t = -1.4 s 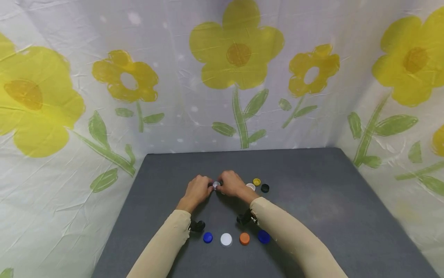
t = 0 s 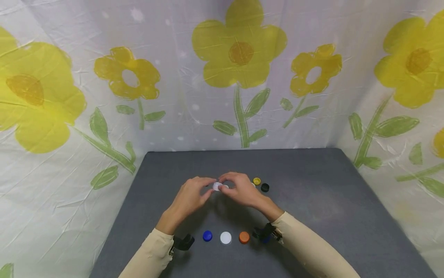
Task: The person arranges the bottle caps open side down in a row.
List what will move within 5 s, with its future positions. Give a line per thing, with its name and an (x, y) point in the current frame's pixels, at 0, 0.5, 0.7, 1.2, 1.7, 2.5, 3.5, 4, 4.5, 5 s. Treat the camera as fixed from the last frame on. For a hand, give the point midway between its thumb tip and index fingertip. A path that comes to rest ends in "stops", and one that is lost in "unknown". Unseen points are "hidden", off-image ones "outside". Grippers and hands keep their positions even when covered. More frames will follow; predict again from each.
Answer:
small plain white bottle cap: (217, 186) (214, 186) (213, 187) (212, 190) (209, 200) (209, 216) stops
left hand: (211, 185) (208, 188) (207, 190) (207, 192) (206, 202) (205, 216) (204, 196) (212, 184) (216, 189) (218, 189)
right hand: (214, 185) (215, 186) (213, 187) (210, 191) (208, 201) (207, 216) (214, 200) (220, 184) (225, 188) (224, 189)

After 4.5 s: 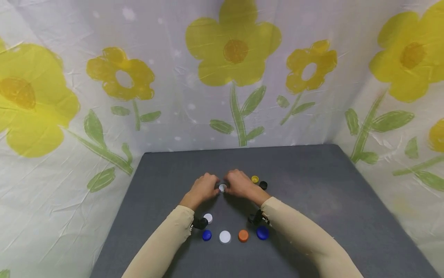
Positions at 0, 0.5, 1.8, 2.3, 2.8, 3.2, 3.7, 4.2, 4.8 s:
white bottle cap with green logo: (223, 188) (223, 187) (222, 184) (218, 188) (217, 189) (218, 189) (220, 193) (221, 203) (222, 211)
left hand: (214, 188) (216, 188) (215, 186) (212, 190) (211, 191) (212, 189) (215, 195) (216, 204) (216, 213)
right hand: (223, 187) (222, 188) (219, 185) (217, 189) (215, 187) (216, 189) (217, 193) (218, 203) (218, 211)

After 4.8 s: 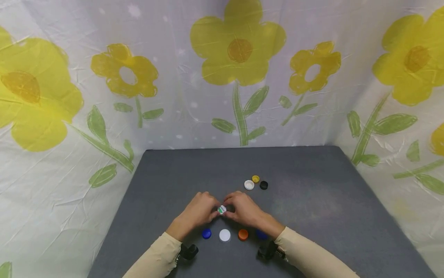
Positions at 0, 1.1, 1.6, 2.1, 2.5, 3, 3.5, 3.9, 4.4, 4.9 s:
left hand: (216, 211) (216, 214) (220, 194) (229, 183) (236, 184) (241, 185) stops
right hand: (219, 209) (224, 209) (238, 191) (247, 181) (248, 182) (247, 183) (247, 184) (247, 185) (246, 186) (244, 188)

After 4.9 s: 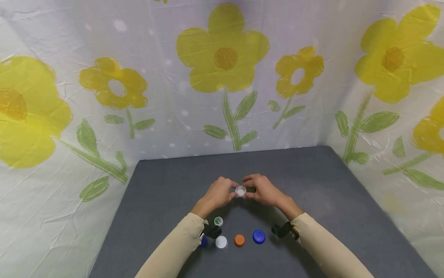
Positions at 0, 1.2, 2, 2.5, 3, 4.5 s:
large white bottle cap: (240, 191) (235, 193) (234, 189) (234, 191) (236, 194) (235, 221)
left hand: (236, 190) (230, 193) (226, 190) (227, 190) (229, 197) (226, 221)
right hand: (238, 192) (235, 193) (234, 187) (233, 191) (235, 195) (233, 220)

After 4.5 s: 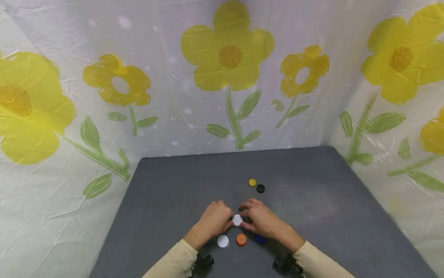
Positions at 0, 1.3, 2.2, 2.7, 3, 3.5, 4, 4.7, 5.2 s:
left hand: (228, 221) (232, 191) (241, 179) (244, 179) (245, 182) (245, 184) (244, 184) (242, 187) (244, 190)
right hand: (235, 220) (250, 191) (252, 181) (251, 182) (252, 184) (250, 185) (248, 183) (248, 186) (246, 189)

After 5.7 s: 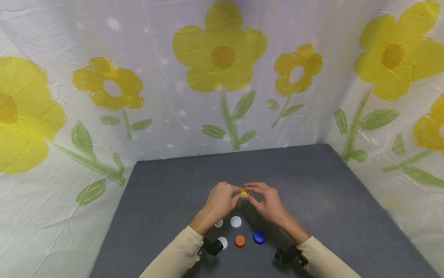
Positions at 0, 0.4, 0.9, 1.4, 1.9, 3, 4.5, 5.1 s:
yellow bottle cap: (244, 194) (245, 195) (246, 197) (245, 197) (248, 198) (252, 211) (253, 219) (253, 219)
left hand: (238, 193) (240, 195) (240, 197) (240, 198) (240, 197) (247, 212) (248, 193) (250, 183)
right hand: (241, 192) (242, 194) (243, 196) (244, 196) (245, 198) (249, 212) (259, 195) (259, 183)

